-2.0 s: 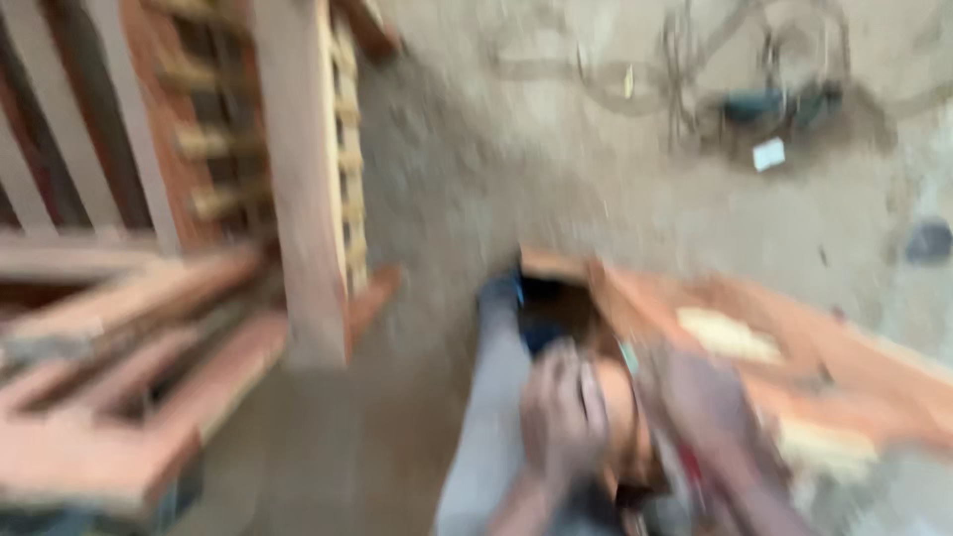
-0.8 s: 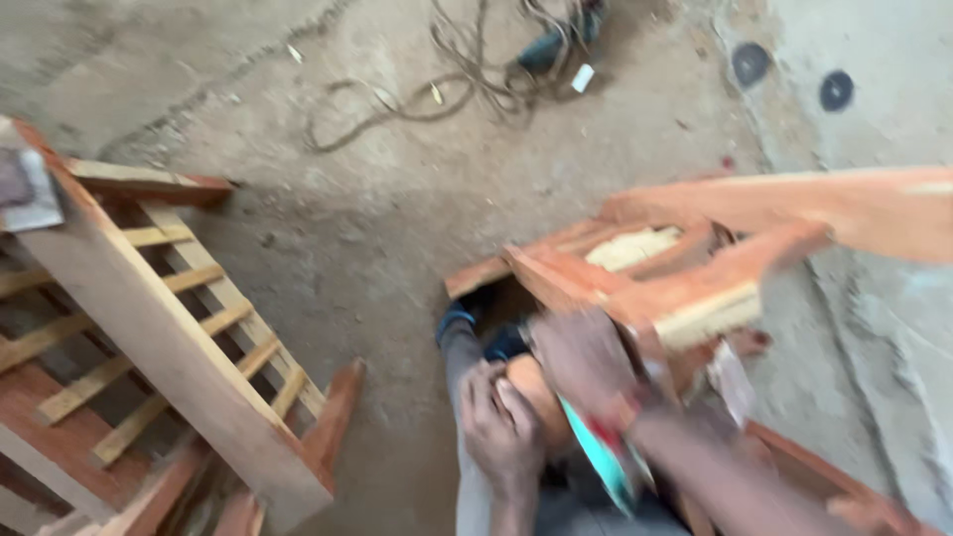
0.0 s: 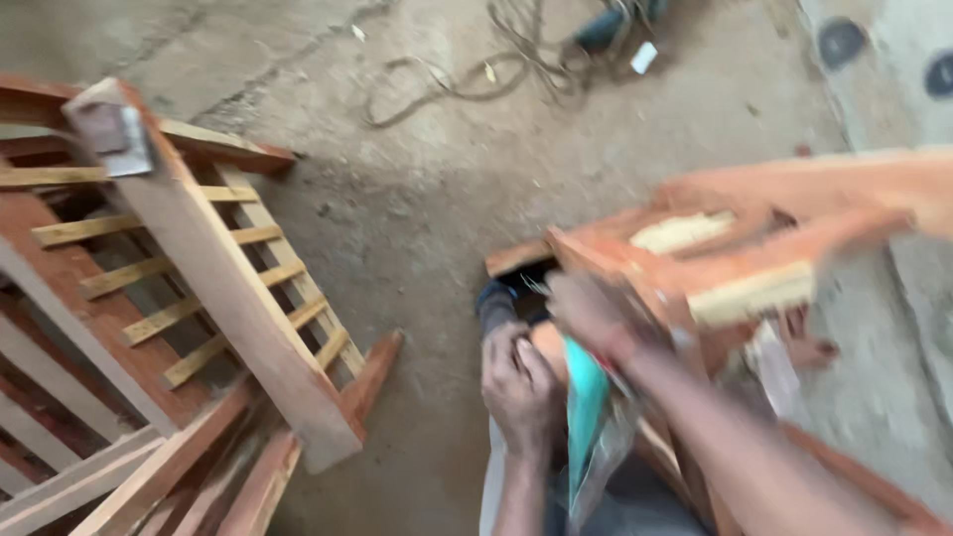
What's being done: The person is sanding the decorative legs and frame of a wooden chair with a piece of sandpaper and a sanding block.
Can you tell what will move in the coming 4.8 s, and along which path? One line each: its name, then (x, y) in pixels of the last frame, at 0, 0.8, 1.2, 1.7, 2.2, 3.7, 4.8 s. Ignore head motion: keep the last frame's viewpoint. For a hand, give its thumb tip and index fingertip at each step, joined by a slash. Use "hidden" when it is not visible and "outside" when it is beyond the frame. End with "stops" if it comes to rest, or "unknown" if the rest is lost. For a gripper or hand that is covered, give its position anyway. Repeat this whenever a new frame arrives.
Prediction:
green-backed maroon sandpaper: (585, 395) (671, 500) (803, 426) (751, 418) (654, 375) (678, 193) (449, 230)
narrow green-backed sandpaper strip: hidden hidden hidden hidden hidden (923, 273) (855, 190)
left hand: (523, 347)/(525, 331) (600, 366)/(565, 324) (625, 327)/(589, 341) (632, 372)/(594, 325) (647, 341)/(640, 341) (762, 248)/(754, 204) (419, 192)/(505, 204)
right hand: (554, 303)/(564, 303) (665, 464)/(667, 443) (791, 387)/(782, 388) (753, 393)/(737, 389) (655, 405)/(676, 351) outside outside

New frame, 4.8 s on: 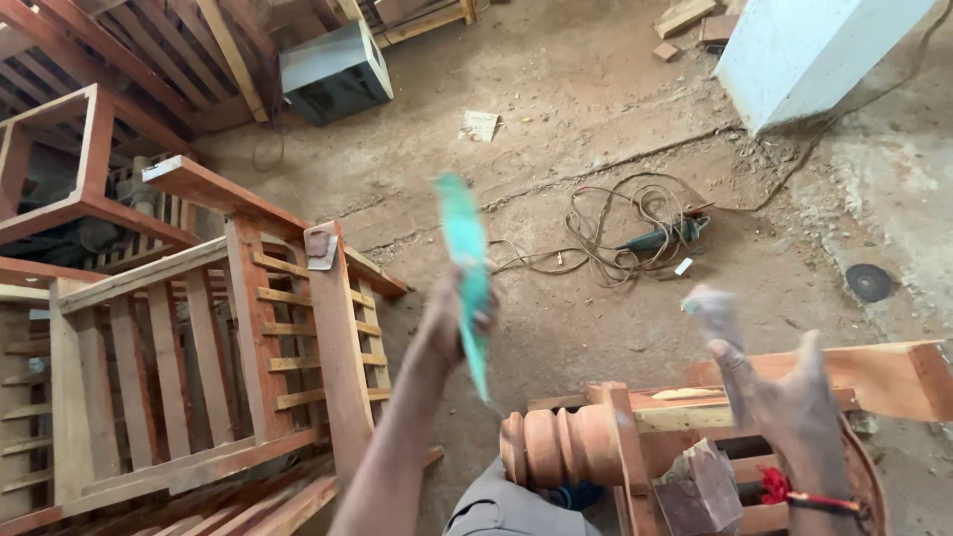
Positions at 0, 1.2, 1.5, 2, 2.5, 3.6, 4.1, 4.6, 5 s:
green-backed maroon sandpaper: (468, 275) (572, 373) (587, 370) (601, 387) (602, 365) (617, 373) (627, 387) stops
narrow green-backed sandpaper strip: (715, 320) (646, 312) stops
left hand: (459, 256)/(494, 271) (572, 331)/(580, 314) (584, 329)/(585, 309) (570, 320)/(577, 314) (554, 317)/(560, 314) (593, 356)/(607, 360) (611, 389)/(607, 379) (607, 376)/(599, 388) (597, 362)/(601, 375)
right hand: (733, 345)/(783, 335) (580, 448)/(575, 402) (599, 410)/(632, 363) (614, 427)/(606, 387) (640, 411)/(640, 384) (636, 393)/(636, 369) (642, 391)/(638, 373) (640, 390)/(639, 384) (628, 389)/(626, 377)

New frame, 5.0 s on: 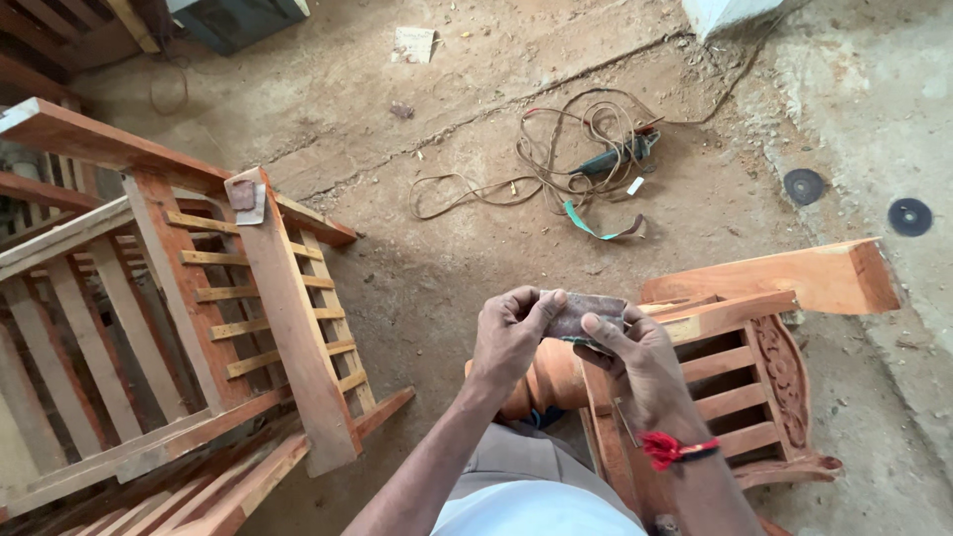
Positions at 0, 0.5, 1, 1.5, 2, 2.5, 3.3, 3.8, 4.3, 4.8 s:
green-backed maroon sandpaper: (585, 317) (556, 298) (539, 307) (537, 328) (543, 338) (549, 323) (537, 318) (551, 338) (539, 327) (551, 369)
left hand: (558, 296)/(563, 309) (533, 299)/(534, 300) (497, 308)/(498, 311) (525, 331)/(532, 325) (492, 317)/(499, 306) (502, 315)/(510, 306) (512, 311)/(521, 306) (513, 314)/(522, 311) (514, 312)/(522, 311) (523, 320)/(523, 328)
right hand: (591, 321)/(588, 308) (550, 302)/(555, 299) (524, 299)/(534, 319) (522, 315)/(542, 328) (531, 339)/(545, 341) (534, 320)/(552, 341) (526, 328)/(543, 335) (541, 341)/(547, 341) (542, 341)/(551, 346) (555, 373)/(558, 352)

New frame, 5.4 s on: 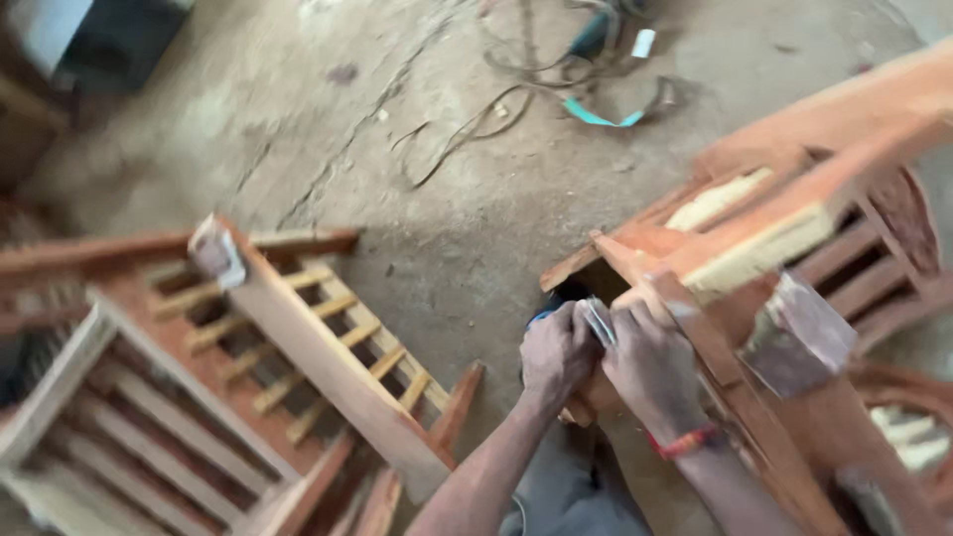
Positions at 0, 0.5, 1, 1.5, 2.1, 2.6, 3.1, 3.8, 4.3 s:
green-backed maroon sandpaper: (600, 322) (637, 410) (708, 441) (644, 420) (651, 408) (647, 409) (620, 410) (659, 426) (631, 405)
left hand: (584, 309)/(582, 324) (597, 314)/(594, 330) (701, 300)/(712, 260) (760, 395)/(836, 353) (840, 499)/(917, 487) (843, 496)/(933, 501) (829, 492)/(912, 493) (829, 500)/(916, 500) (826, 491)/(904, 492)
right hand: (621, 356)/(620, 329) (638, 420)/(638, 373) (695, 430)/(685, 432) (645, 425)/(629, 432) (657, 407)/(640, 416) (651, 403)/(623, 408) (623, 401)/(583, 411) (669, 426)/(673, 450) (637, 391)/(616, 401)

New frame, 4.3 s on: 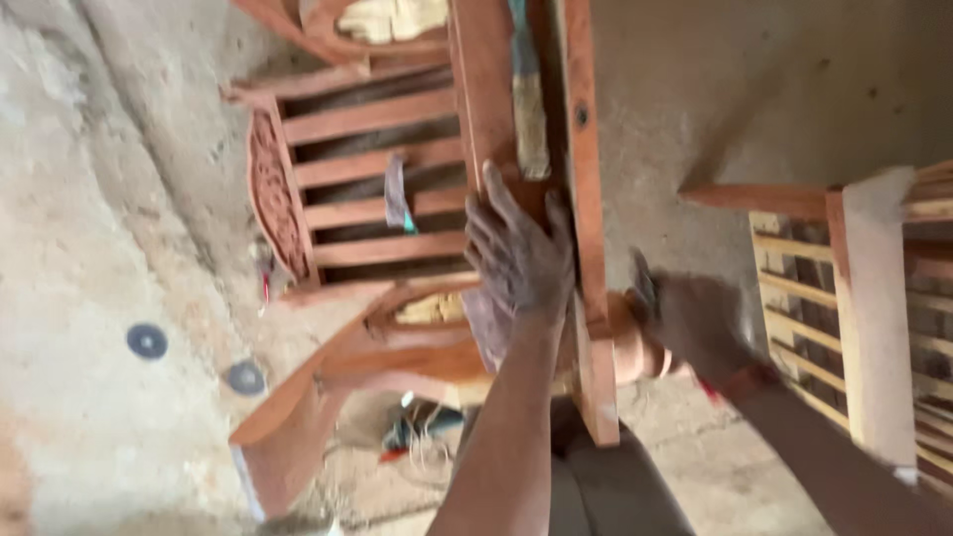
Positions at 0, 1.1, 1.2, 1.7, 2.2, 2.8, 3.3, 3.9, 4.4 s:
green-backed maroon sandpaper: (645, 287) (649, 284) (650, 283) (648, 274) (646, 264) (630, 269) (617, 273) (659, 240) (621, 252)
left hand: (550, 196)/(483, 168) (552, 198)/(474, 168) (545, 197)/(472, 169) (546, 193)/(469, 163) (550, 193)/(472, 165) (545, 190)/(475, 163) (545, 189)/(479, 159) (550, 182)/(481, 156) (546, 171)/(477, 145)
right hand: (635, 303)/(657, 300) (628, 278)/(649, 275) (654, 298)/(660, 290) (635, 284)/(633, 274) (651, 297)/(647, 292) (618, 287)/(637, 288) (609, 277)/(630, 278) (669, 252)/(698, 254) (612, 255)/(639, 263)

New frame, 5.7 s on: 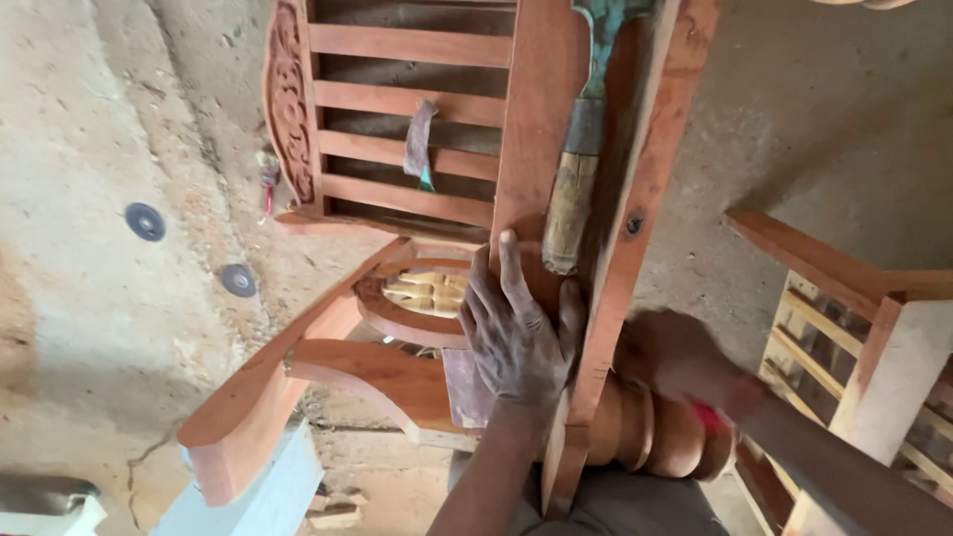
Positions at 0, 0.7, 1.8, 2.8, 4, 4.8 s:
green-backed maroon sandpaper: hidden hidden (641, 344) (641, 367) (640, 369) (694, 470)
right hand: (626, 358)/(630, 350) (604, 350)/(600, 337) (624, 358)/(644, 351) (660, 383)/(620, 359) (648, 377)/(630, 352) (695, 477)/(679, 459)

